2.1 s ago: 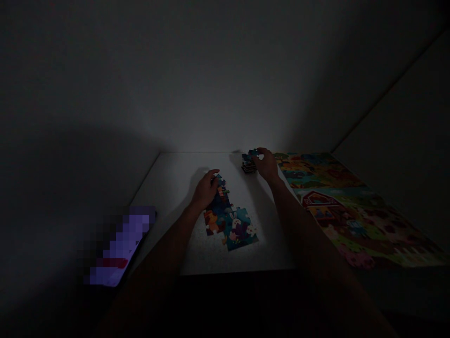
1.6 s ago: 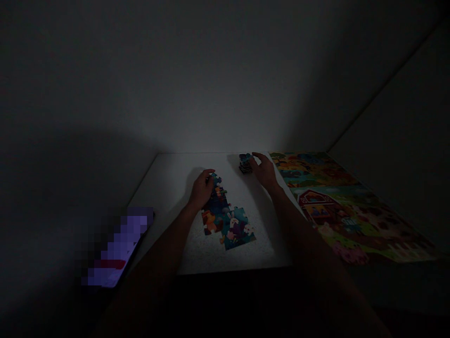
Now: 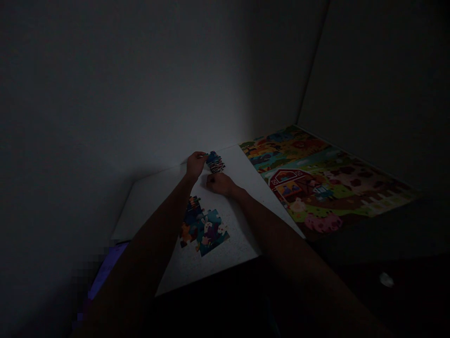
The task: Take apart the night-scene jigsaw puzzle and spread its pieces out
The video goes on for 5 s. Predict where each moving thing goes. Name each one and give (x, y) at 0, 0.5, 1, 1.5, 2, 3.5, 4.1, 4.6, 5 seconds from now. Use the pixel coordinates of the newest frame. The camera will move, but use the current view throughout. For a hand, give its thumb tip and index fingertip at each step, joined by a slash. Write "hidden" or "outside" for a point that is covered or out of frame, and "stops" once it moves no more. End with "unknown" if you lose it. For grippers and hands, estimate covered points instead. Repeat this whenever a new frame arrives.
teal and white jigsaw piece: (213, 218) (213, 218) (213, 218) (213, 218) (212, 217) (206, 213) (201, 212) (206, 184) (212, 153)
left hand: (207, 156)/(205, 155) (192, 166)/(195, 169) (189, 198)/(191, 195) (172, 248)/(171, 236) (175, 246)/(171, 238) (210, 247)/(202, 221) (204, 246)/(209, 234) (202, 247)/(209, 239) (201, 247)/(208, 240)
right hand: (209, 185)/(207, 188) (209, 185)/(207, 188) (214, 222)/(210, 210) (218, 219)/(212, 213) (214, 223)/(212, 211) (203, 222)/(209, 217) (197, 221)/(203, 214) (201, 183)/(208, 183) (208, 150)/(212, 147)

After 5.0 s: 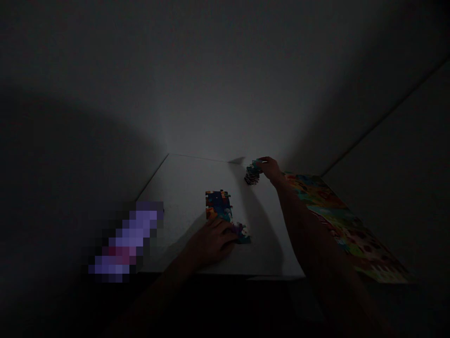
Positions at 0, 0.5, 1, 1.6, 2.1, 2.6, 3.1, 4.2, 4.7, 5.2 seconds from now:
teal and purple corner jigsaw piece: (243, 235) (243, 235) (243, 235) (239, 226) (258, 163) (253, 167) stops
left hand: (233, 243)/(239, 239) (234, 244)/(238, 234) (235, 243)/(238, 222) (232, 229)/(235, 217) (255, 169)/(251, 160) (254, 169)/(247, 164) (221, 176)/(220, 176) (219, 190)/(219, 191) stops
right hand: (255, 161)/(257, 160) (254, 165)/(257, 163) (241, 187)/(238, 183) (243, 189)/(241, 188) (244, 189)/(241, 187) (244, 189)/(240, 188) (239, 193)/(237, 191) (225, 202)/(227, 192) (228, 197)/(233, 191) (229, 195)/(234, 189)

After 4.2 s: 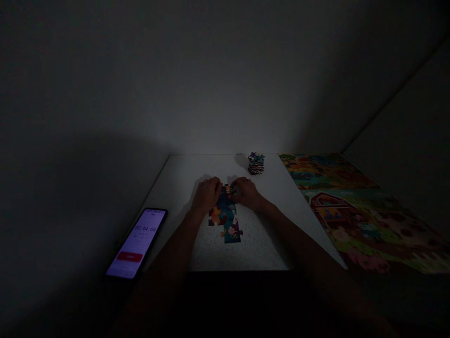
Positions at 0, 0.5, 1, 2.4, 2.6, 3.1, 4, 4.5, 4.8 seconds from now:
dark blue jigsaw piece with orange marks: (230, 190) (230, 188) (231, 186) (257, 153) stops
dark blue edge jigsaw piece: (216, 192) (216, 192) (216, 192) (216, 192) (216, 192) (216, 192) (221, 192) (221, 189) (229, 178)
left hand: (220, 185)/(221, 186) (220, 183)/(221, 185) (222, 185)/(224, 185) (225, 188)/(224, 191) (225, 188)/(226, 190) (225, 187)/(225, 188) (226, 186)/(227, 187) (226, 180)/(222, 184) (235, 169)/(230, 173)
right hand: (229, 196)/(231, 186) (230, 192)/(235, 184) (230, 189)/(236, 182) (258, 152)/(264, 153) (258, 154)/(263, 154) (232, 186)/(232, 184) (223, 202)/(227, 193) (229, 198)/(229, 191) (229, 191)/(232, 191)

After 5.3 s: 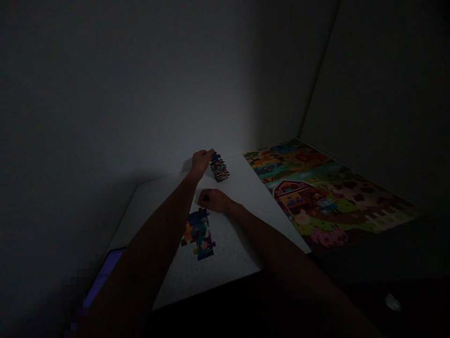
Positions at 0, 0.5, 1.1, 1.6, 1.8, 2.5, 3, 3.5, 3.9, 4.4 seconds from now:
teal, purple and yellow jigsaw piece: (205, 251) (205, 251) (205, 251) (208, 248) (206, 249) (209, 233) (204, 225) (219, 159) (217, 161) (213, 165)
left hand: (214, 149)/(211, 158) (215, 156)/(211, 163) (186, 210)/(190, 209) (198, 219)/(200, 211) (198, 218)/(201, 211) (197, 219)/(202, 211) (198, 218)/(202, 211) (195, 217)/(202, 210) (193, 217)/(202, 210) (187, 213)/(194, 206)
right hand: (199, 203)/(201, 205) (199, 202)/(200, 204) (201, 223)/(199, 210) (208, 258)/(202, 238) (207, 256)/(200, 239) (208, 236)/(209, 229) (201, 230)/(207, 228) (216, 162)/(217, 160) (218, 163)/(215, 161) (213, 174)/(209, 170)

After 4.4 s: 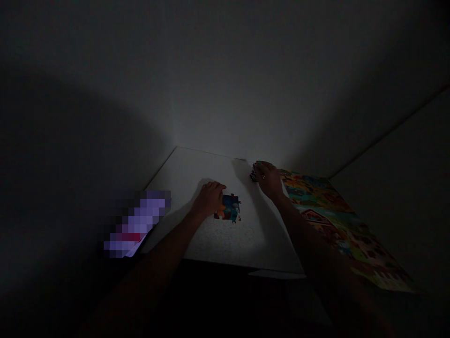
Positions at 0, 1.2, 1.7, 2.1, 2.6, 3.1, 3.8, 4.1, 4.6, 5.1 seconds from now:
blue and orange jigsaw piece: (227, 200) (227, 200) (230, 200) (228, 199) (229, 197) (225, 191) (225, 187) (249, 165) (265, 161) (261, 164)
dark teal jigsaw piece: (233, 215) (233, 215) (233, 215) (233, 215) (233, 215) (238, 214) (235, 211) (234, 209) (236, 201) (240, 198)
left hand: (222, 192)/(227, 190) (227, 195)/(230, 192) (228, 194)/(232, 193) (227, 191)/(229, 190) (228, 190)/(229, 189) (225, 184)/(223, 181) (228, 180)/(222, 177) (250, 159)/(244, 156) (264, 157)/(262, 154) (256, 157)/(255, 157)
right hand: (257, 172)/(253, 166) (231, 206)/(232, 192) (231, 209)/(231, 193) (232, 212)/(231, 193) (224, 218)/(227, 193) (240, 226)/(236, 207) (235, 221)/(237, 212) (232, 214)/(234, 209) (236, 205)/(234, 201) (239, 203)/(236, 196)

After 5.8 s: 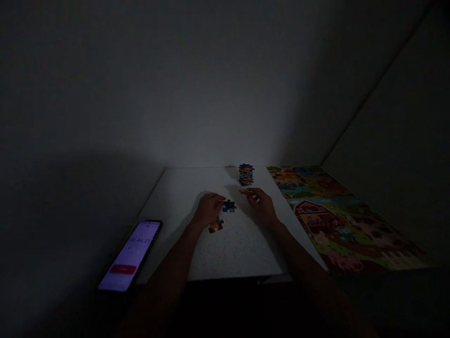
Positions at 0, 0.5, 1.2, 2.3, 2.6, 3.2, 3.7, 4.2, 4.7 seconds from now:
dark teal jigsaw piece: (245, 192) (248, 161) (245, 166) (246, 167) (246, 167) (246, 167) (246, 167) hidden hidden
navy jigsaw piece: (229, 206) (229, 206) (229, 206) (227, 205) (228, 203) (226, 197) (245, 161) (248, 165) (247, 166)
left hand: (220, 202)/(226, 200) (227, 207)/(228, 201) (227, 205)/(228, 201) (226, 210)/(225, 201) (226, 208)/(225, 200) (224, 198)/(219, 194) (241, 161)/(236, 157) (245, 163)/(243, 162) (224, 172)/(224, 174)
right hand: (247, 193)/(244, 190) (253, 164)/(249, 160) (252, 171)/(245, 167) (250, 191)/(242, 187) (248, 192)/(240, 188) (247, 191)/(240, 188) (247, 192)/(240, 189) (245, 192)/(239, 188) (240, 196)/(235, 193)

